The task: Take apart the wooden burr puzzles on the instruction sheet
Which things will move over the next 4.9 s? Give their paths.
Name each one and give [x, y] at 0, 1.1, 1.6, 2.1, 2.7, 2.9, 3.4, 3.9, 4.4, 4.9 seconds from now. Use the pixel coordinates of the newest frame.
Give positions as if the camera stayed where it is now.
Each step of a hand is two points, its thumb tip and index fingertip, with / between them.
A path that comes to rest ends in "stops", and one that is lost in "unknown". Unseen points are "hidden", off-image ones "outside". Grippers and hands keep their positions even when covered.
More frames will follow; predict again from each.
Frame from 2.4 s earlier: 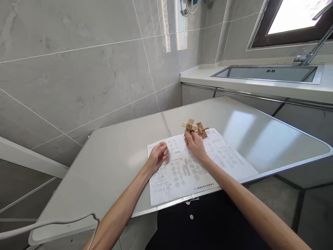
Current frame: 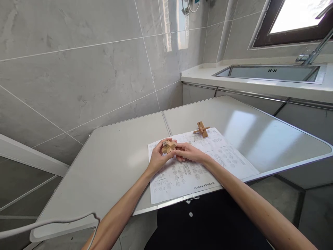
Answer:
light wooden burr puzzle: [169, 147] [167, 145] [168, 142] [172, 138] [172, 139] [172, 139] [172, 141] stops
left hand: [176, 151]/[172, 140] [174, 147]/[170, 137] [169, 144]/[166, 136] [163, 142]/[155, 138] [165, 147]/[160, 136] [170, 147]/[169, 142] [171, 146]/[168, 148] [172, 146]/[169, 150] [170, 146]/[166, 148] [168, 148]/[165, 150]
right hand: [172, 151]/[171, 155] [173, 146]/[175, 154] [173, 145]/[176, 152] [177, 138]/[175, 145] [176, 139]/[175, 146] [176, 139]/[175, 146] [174, 143]/[178, 149] [174, 146]/[180, 150] stops

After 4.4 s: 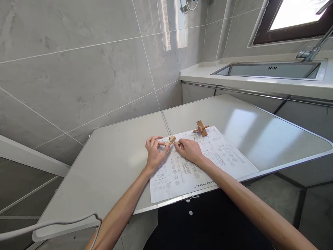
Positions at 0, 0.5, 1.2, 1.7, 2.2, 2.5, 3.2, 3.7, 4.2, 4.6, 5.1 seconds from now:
light wooden burr puzzle: [171, 140] [171, 142] [171, 144] [170, 145] [164, 145] [161, 144] [152, 144] stops
brown wooden cross puzzle: [202, 128] [202, 128] [202, 128] [202, 128] [202, 128] [202, 128] [202, 128] [201, 126] [191, 125] [171, 142] [168, 145]
left hand: [169, 145]/[165, 147] [168, 147]/[164, 149] [174, 153]/[167, 138] [174, 154]/[174, 140] [162, 145]/[163, 141] [165, 146]/[164, 140] [174, 153]/[176, 154] [174, 153]/[176, 154] [173, 151]/[175, 150] [169, 150]/[167, 134] [174, 158]/[169, 134]
right hand: [176, 144]/[181, 149] [176, 145]/[181, 149] [174, 147]/[181, 150] [173, 147]/[174, 147] [175, 147]/[174, 146] [176, 147]/[174, 146] [181, 132]/[181, 139] [201, 125]/[196, 130] [189, 126]/[189, 133] [175, 146]/[184, 152] [175, 144]/[183, 152]

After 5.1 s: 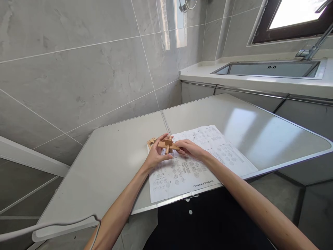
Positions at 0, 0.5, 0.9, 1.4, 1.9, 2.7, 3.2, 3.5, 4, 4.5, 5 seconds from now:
C-notched brown wooden piece: hidden hidden hidden hidden hidden hidden hidden hidden [173, 136] [173, 142] [172, 144]
left hand: [173, 158]/[169, 134] [177, 158]/[167, 133] [179, 157]/[168, 136] [178, 155]/[169, 137] [178, 156]/[171, 139] [177, 155]/[169, 137] [179, 157]/[172, 139] [179, 156]/[172, 139] [172, 146]/[167, 138] [160, 138]/[167, 142] [159, 137]/[166, 144]
right hand: [174, 144]/[182, 152] [173, 142]/[178, 149] [174, 142]/[176, 148] [174, 140]/[175, 144] [174, 140]/[175, 144] [174, 140]/[174, 144] [174, 140]/[174, 143] [175, 139]/[175, 142] [182, 132]/[184, 135] [180, 139]/[183, 141] [177, 144]/[179, 144]

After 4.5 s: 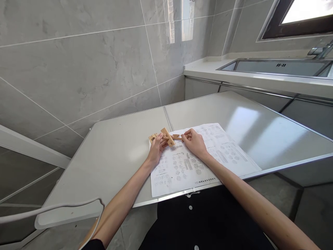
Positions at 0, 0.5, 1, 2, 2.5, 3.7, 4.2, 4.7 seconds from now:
brown wooden cross puzzle: [168, 137] [167, 137] [168, 137] [175, 140] [176, 140] [175, 139] [183, 130] [181, 133]
left hand: [162, 133]/[170, 138] [162, 132]/[168, 139] [162, 133]/[170, 136] [168, 136]/[173, 135] [175, 141]/[176, 138] [173, 140]/[174, 136] [173, 140]/[170, 136] [169, 142]/[170, 142]
right hand: [183, 135]/[185, 137] [180, 140]/[181, 140] [179, 138]/[181, 137] [177, 143]/[172, 140] [174, 142]/[174, 143] [177, 142]/[171, 140] [182, 132]/[182, 138] [183, 135]/[182, 137]

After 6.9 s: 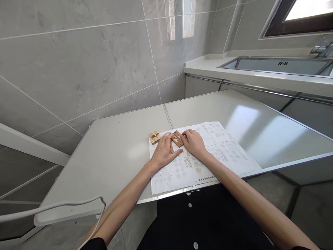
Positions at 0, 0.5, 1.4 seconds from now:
brown wooden cross puzzle: [178, 135] [175, 147] [160, 151]
C-notched brown wooden piece: [177, 142] [177, 148] [166, 151]
slotted brown wooden piece: [171, 147] [172, 149] [154, 153]
left hand: [182, 151]/[177, 136] [183, 154]/[179, 137] [146, 129]/[150, 131]
right hand: [181, 135]/[182, 137] [176, 139]/[181, 144] [172, 147]/[169, 149]

